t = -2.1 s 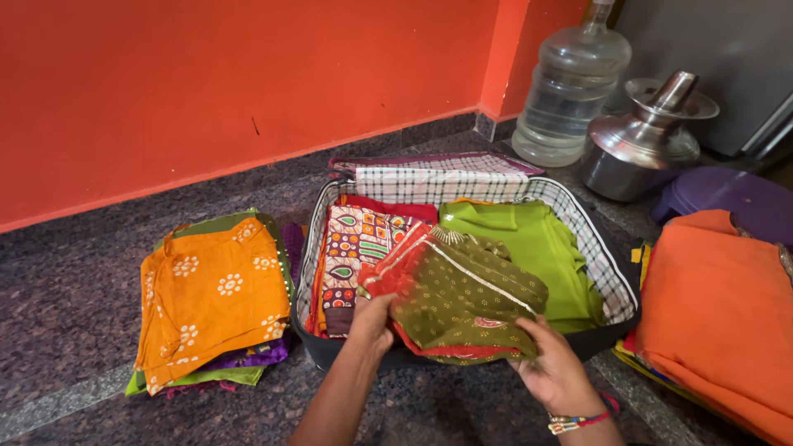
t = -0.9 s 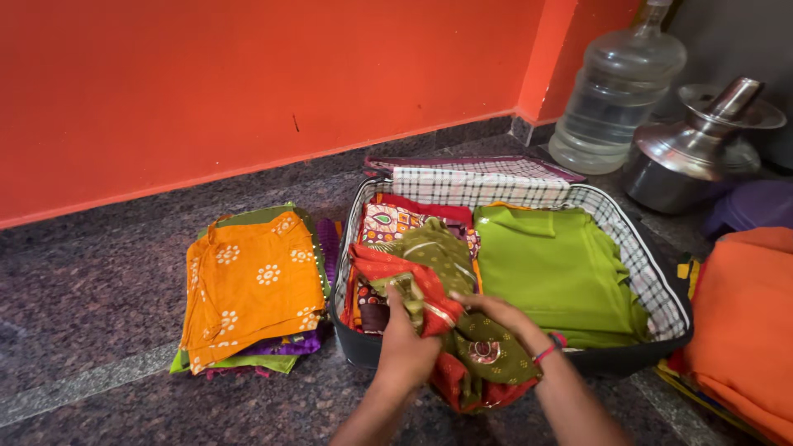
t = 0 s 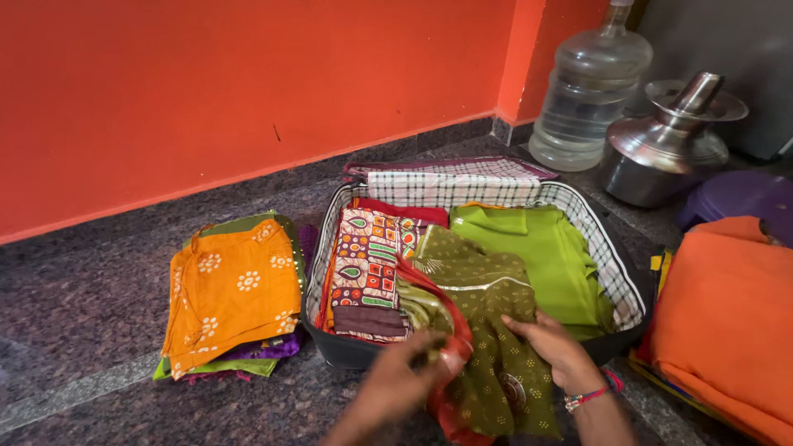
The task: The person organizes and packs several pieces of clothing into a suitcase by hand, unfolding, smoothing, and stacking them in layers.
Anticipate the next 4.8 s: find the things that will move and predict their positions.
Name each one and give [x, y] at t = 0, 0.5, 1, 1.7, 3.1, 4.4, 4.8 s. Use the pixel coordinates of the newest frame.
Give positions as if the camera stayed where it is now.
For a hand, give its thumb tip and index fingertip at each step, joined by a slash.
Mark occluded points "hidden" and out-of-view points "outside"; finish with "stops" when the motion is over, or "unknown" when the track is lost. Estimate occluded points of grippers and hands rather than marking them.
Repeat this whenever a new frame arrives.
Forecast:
olive dotted cloth with red border: [477, 325] [454, 329] [528, 325] [751, 354] [776, 343] [743, 326] [738, 328]
left hand: [430, 361]/[428, 338] [426, 325]/[425, 306] [511, 269]/[506, 240] [708, 344]/[674, 296] [756, 337]/[734, 305] [742, 412]/[742, 357] [450, 349]/[460, 315]
right hand: [507, 319]/[508, 313] [505, 322]/[498, 303] [632, 298]/[619, 272] outside [766, 219]/[785, 213] [744, 343]/[774, 324] [708, 298]/[726, 296]

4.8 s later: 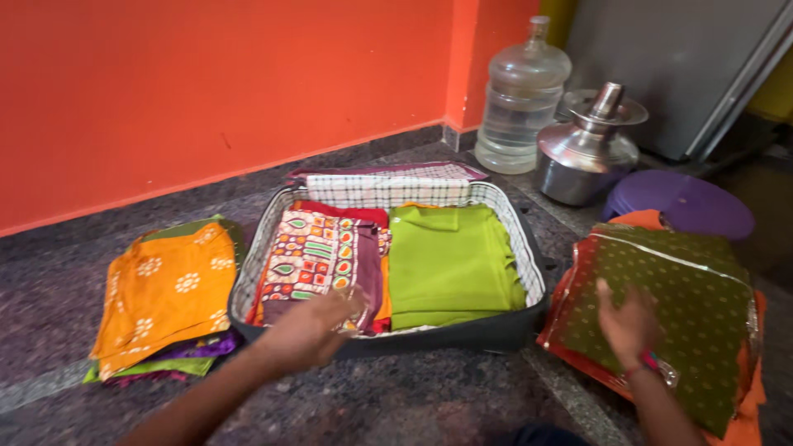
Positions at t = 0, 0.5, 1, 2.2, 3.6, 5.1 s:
maroon multicolour patterned cloth: [322, 266] [322, 266] [322, 266] [322, 266] [313, 280] [402, 249]
left hand: [351, 337]/[362, 305] [297, 325]/[299, 311] [302, 323]/[299, 307] [306, 318]/[303, 303] [273, 273]/[293, 274] [297, 278]/[313, 282]
right hand: [601, 286]/[621, 284] [443, 258]/[469, 225] [431, 291]/[451, 279] [393, 282]/[418, 240] [316, 316]/[289, 289] [404, 266]/[403, 284]

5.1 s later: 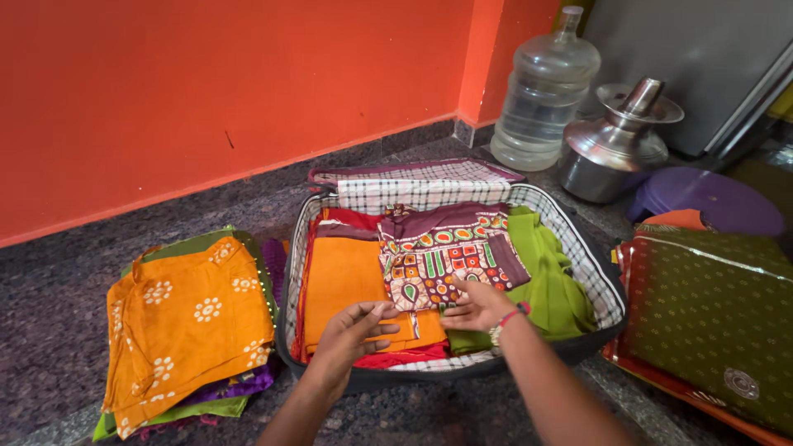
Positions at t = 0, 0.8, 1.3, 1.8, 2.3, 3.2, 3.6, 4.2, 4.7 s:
maroon multicolour patterned cloth: [449, 258] [390, 246] [382, 340] [181, 237] [188, 292] [210, 306] stops
orange cloth with maroon trim: [357, 287] [357, 287] [357, 287] [357, 287] [357, 287] [357, 287] [357, 287] [357, 287] [443, 298]
left hand: [379, 307]/[390, 308] [335, 289]/[368, 297] [336, 283]/[351, 283] [119, 228]/[100, 205] [190, 333]/[174, 306] [198, 334]/[184, 307] [226, 333]/[218, 314] [384, 337]/[352, 304] [360, 318]/[324, 306]
right hand: [459, 277]/[455, 296] [456, 274]/[459, 256] [420, 329]/[416, 286] [249, 231]/[253, 180] [196, 347]/[202, 313] [399, 338]/[406, 304] [506, 339]/[510, 304] [501, 338]/[508, 309] [501, 343]/[508, 312]

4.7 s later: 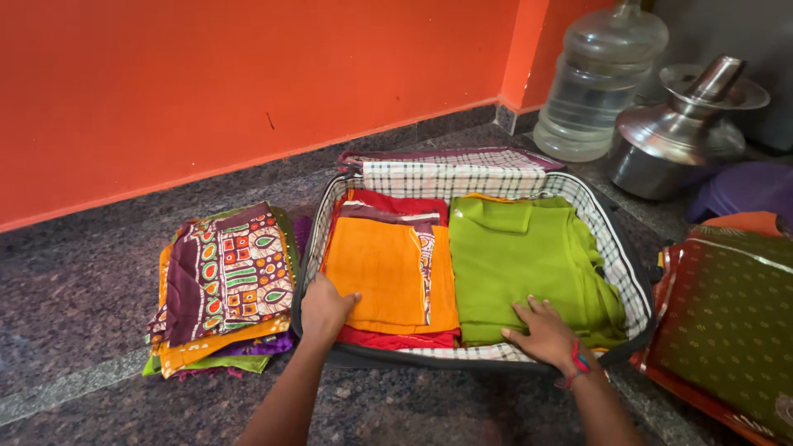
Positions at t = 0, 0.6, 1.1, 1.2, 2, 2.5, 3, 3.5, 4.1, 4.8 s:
orange cloth with maroon trim: [388, 273] [383, 268] [377, 255] [385, 264] [241, 161] [212, 255] [212, 263] [215, 271] stops
left hand: [357, 296]/[324, 282] [346, 283]/[347, 277] [347, 265]/[353, 260] [349, 267]/[354, 264] [189, 202]/[167, 144] [229, 285]/[219, 257] [257, 268]/[238, 242] [309, 263]/[293, 230] [378, 327]/[341, 350] [381, 300]/[357, 308]
right hand: [504, 333]/[516, 303] [501, 323]/[512, 294] [414, 267]/[391, 272] [410, 281]/[408, 268] [248, 193]/[258, 166] [227, 331]/[235, 317] [351, 356]/[349, 363] [498, 313]/[514, 302] [502, 332]/[519, 332] [475, 335]/[482, 310]

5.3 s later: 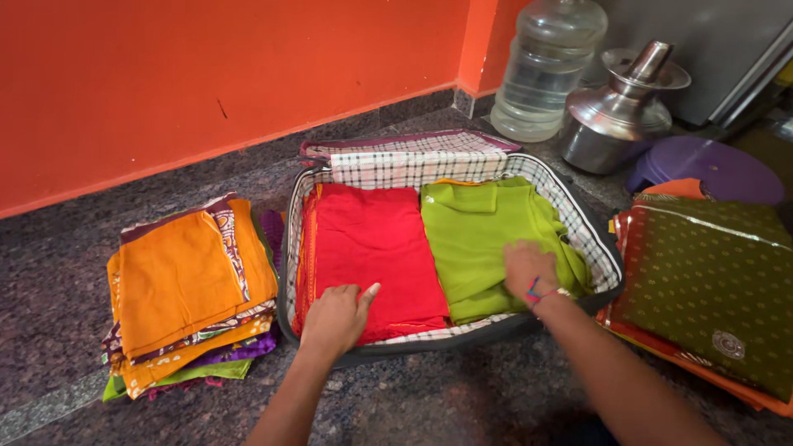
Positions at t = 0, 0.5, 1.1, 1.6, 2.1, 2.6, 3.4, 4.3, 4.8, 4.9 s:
lime green embroidered cloth: [496, 248] [494, 251] [496, 248] [494, 240] [493, 245] [490, 238] [490, 243] [423, 243] stops
left hand: [374, 288]/[354, 304] [375, 291]/[354, 307] [431, 286]/[418, 275] [523, 312]/[513, 263] [471, 234]/[471, 246] [532, 309]/[533, 282] [256, 247]/[295, 245] [330, 267]/[322, 252] [315, 286]/[311, 246] [348, 282]/[352, 244]
right hand: [515, 268]/[514, 258] [565, 247]/[555, 266] [533, 280]/[542, 269] [560, 252]/[556, 265] [526, 253]/[510, 278] [518, 246]/[505, 256] [525, 262]/[528, 253] [350, 298]/[348, 265] [433, 315]/[427, 287] [427, 322]/[420, 297]

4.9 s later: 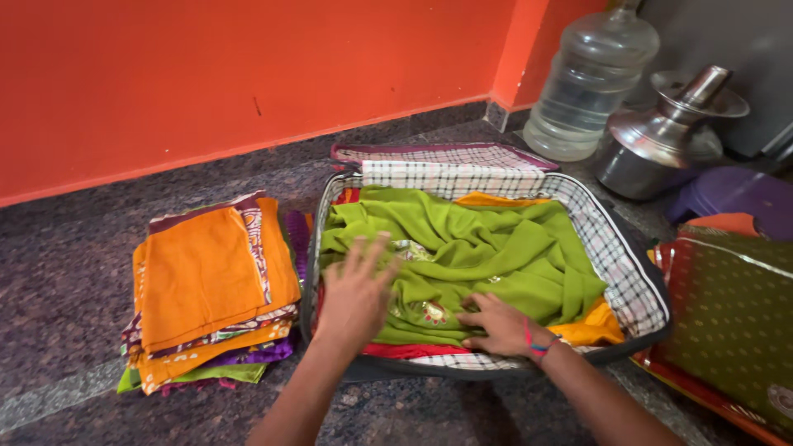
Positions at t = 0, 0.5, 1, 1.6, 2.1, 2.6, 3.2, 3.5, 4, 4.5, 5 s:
lime green embroidered cloth: [461, 264] [450, 267] [451, 265] [454, 261] [447, 259] [436, 259] [451, 266] [454, 264] [453, 266] [458, 264] [462, 262]
left hand: [389, 298]/[395, 259] [396, 333]/[373, 324] [376, 334]/[376, 336] [418, 316]/[400, 280] [392, 338]/[382, 332] [396, 322]/[383, 290] [362, 320]/[360, 307] [361, 323]/[359, 309] [361, 313]/[354, 302] [378, 318]/[408, 277] [361, 311]/[370, 276]
right hand: [465, 346]/[458, 317] [531, 255]/[539, 239] [553, 210]/[553, 212] [465, 301]/[440, 260] [406, 172]/[411, 160] [363, 264]/[357, 241] [602, 309]/[593, 295] [586, 298]/[598, 256] [579, 294]/[589, 274] [591, 294]/[593, 269] [594, 286]/[600, 291]

